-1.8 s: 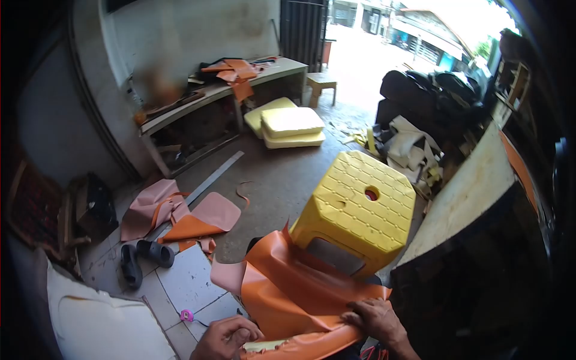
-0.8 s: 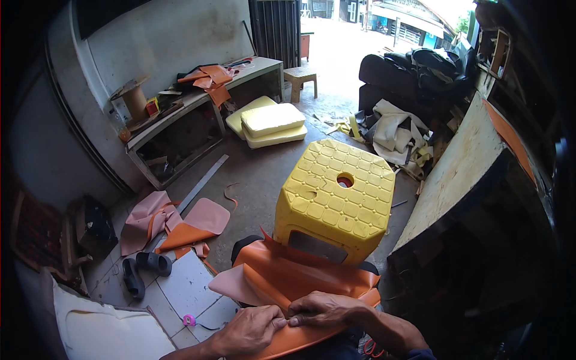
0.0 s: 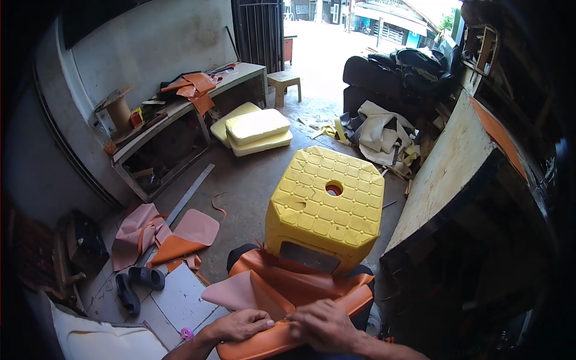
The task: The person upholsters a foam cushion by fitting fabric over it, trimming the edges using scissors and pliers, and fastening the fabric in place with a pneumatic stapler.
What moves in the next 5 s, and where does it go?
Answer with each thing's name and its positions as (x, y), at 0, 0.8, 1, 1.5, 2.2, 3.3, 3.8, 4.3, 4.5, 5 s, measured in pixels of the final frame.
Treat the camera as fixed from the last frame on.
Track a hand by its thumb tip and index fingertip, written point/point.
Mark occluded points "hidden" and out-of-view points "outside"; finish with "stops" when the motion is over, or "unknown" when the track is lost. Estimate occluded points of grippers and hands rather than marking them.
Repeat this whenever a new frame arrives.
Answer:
foam cushion with orange vinyl cover: (292, 310) (286, 310) (286, 309) (283, 306) (283, 305) (294, 310) (288, 304) (286, 301) stops
small thin prying tool: hidden hidden hidden hidden hidden hidden (376, 324) (396, 318) (388, 303) (325, 321)
left hand: (272, 322)/(266, 330) (265, 321)/(274, 318) (267, 324)/(275, 323) (264, 315)/(287, 305) (273, 316)/(290, 311) (314, 342)/(316, 325) (314, 314)/(319, 295) stops
right hand: (292, 337)/(288, 318) (285, 342)/(278, 313) (287, 344)/(283, 317) (287, 339)/(283, 306) (293, 343)/(317, 297) (360, 331)/(366, 330) (379, 328)/(385, 323) (399, 330)/(401, 317) (388, 314)/(390, 298) (328, 329)/(327, 321)

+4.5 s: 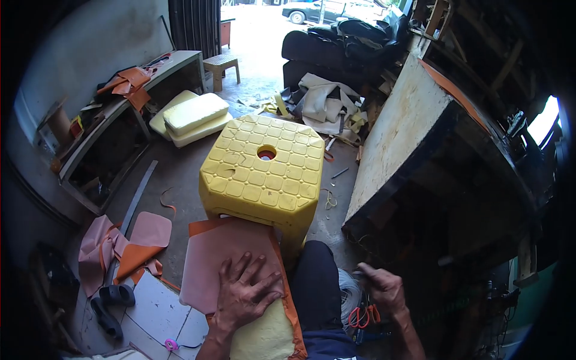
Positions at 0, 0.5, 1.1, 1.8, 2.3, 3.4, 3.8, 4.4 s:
small thin prying tool: (360, 273) (295, 305) (289, 294) (290, 296) (290, 296) (285, 286) (289, 286) (285, 289)
right hand: (363, 284)/(361, 268) (301, 313)/(298, 304) (291, 300)/(290, 297) (290, 301)/(302, 302) (293, 299)/(298, 301) (287, 294)/(285, 294) (296, 299)/(297, 293) (290, 302)/(298, 301)

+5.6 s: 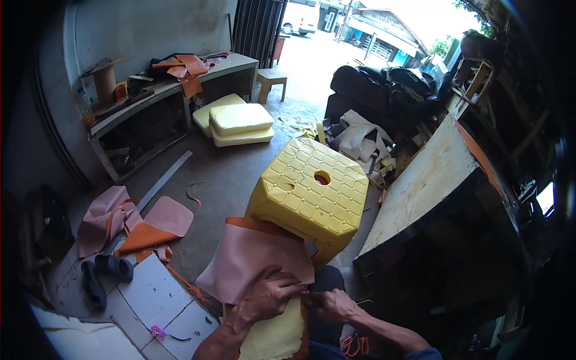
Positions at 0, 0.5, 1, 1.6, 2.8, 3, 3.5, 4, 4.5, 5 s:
foam cushion with orange vinyl cover: (265, 290) (272, 293) (281, 299) (293, 300) (277, 296) (276, 296) (279, 295) (276, 294) stops
orange-handled pliers: hidden hidden hidden (371, 333) (320, 320) (324, 319) (339, 323) (326, 327) (320, 330) (316, 330)
left hand: (290, 295)/(305, 290) (297, 299)/(308, 291) (303, 301)/(308, 294) (312, 297)/(312, 290) (301, 290)/(305, 283) (301, 291)/(305, 284) (303, 290)/(307, 282) (301, 293)/(306, 285) stops
right hand: (308, 303)/(311, 301) (312, 304)/(311, 312) (359, 325)/(368, 323) (361, 339)/(368, 336) (319, 334)/(321, 322) (322, 333)/(321, 327) (337, 335)/(324, 324) (331, 326)/(314, 331) (327, 329)/(311, 334) (319, 335)/(306, 335)

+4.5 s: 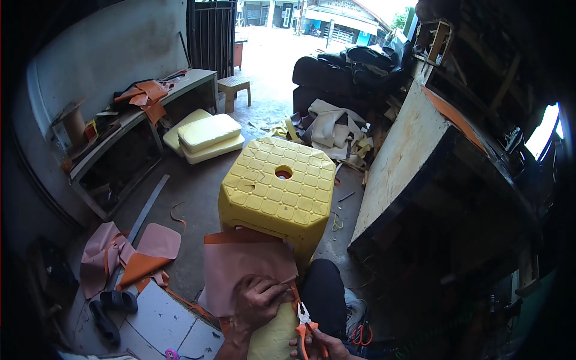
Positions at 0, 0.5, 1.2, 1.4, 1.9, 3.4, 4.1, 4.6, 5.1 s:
foam cushion with orange vinyl cover: (256, 297) (256, 298) (264, 300) (265, 301) (266, 299) (265, 300) (261, 300) (269, 298) (260, 295)
orange-handled pliers: (307, 328) (305, 327) (347, 318) (340, 318) (336, 316) (355, 297) (385, 314) stops
left hand: (283, 295)/(289, 284) (284, 295)/(287, 286) (297, 309)/(303, 302) (298, 305)/(307, 298) (297, 302)/(306, 295) (295, 306)/(305, 298) (301, 290)/(302, 287) (304, 285)/(296, 279) (299, 287)/(289, 280)
right hand: (319, 325)/(303, 332) (314, 332)/(300, 334) (344, 330)/(348, 327) (337, 331)/(346, 330) (332, 330)/(338, 324) (350, 305)/(355, 305) (310, 299)/(307, 299) (321, 292)/(318, 290) (360, 327)/(371, 325)

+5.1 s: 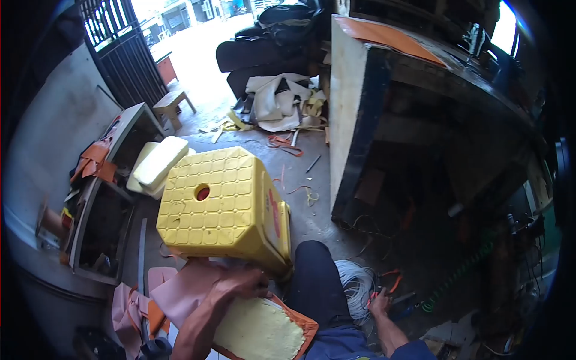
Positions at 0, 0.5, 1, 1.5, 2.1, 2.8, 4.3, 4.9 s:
foam cushion with orange vinyl cover: (234, 313) (229, 312) (227, 311) (229, 311) (228, 310) (234, 312) (235, 326) (218, 349)
red-handled scissors: (373, 299) (302, 314) (297, 314) (289, 314) (309, 325) (399, 309) stops
left hand: (268, 295)/(259, 289) (265, 294)/(262, 290) (264, 294)/(264, 288) (264, 293)/(265, 287) (264, 295)/(264, 290) (259, 297)/(268, 292) (223, 327)/(235, 331) (212, 347)/(208, 354)
right hand: (373, 295)/(384, 290) (308, 326)/(314, 306) (303, 323)/(309, 305) (296, 324)/(303, 311) (309, 329)/(319, 315) (341, 295)/(345, 285) (267, 358)/(258, 315) outside/(232, 354)

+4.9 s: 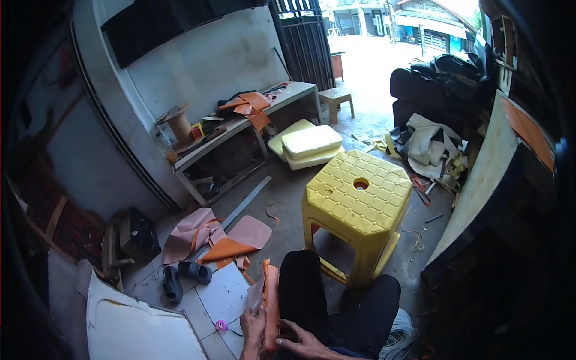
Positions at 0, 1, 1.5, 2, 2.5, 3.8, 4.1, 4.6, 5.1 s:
foam cushion with orange vinyl cover: (267, 308) (272, 275) (326, 280) (329, 280) (334, 295) (341, 311) stops
blue pneumatic stapler with green hose: hidden hidden hidden hidden outside (403, 347) (398, 339) (397, 344) (401, 350)
left hand: (260, 303)/(247, 306) (288, 308)/(281, 304) (334, 300)/(332, 304) (325, 300)/(324, 312) (362, 316)/(351, 325) (361, 346)/(353, 349) (362, 343)/(357, 344) (363, 342)/(357, 343) (363, 354)/(355, 355)
right hand: (278, 338)/(279, 319) (309, 288)/(293, 283) (363, 298)/(337, 290) (364, 304)/(368, 285) outside outside/(388, 350) outside/(386, 347) outside/(382, 350) outside/(388, 355)

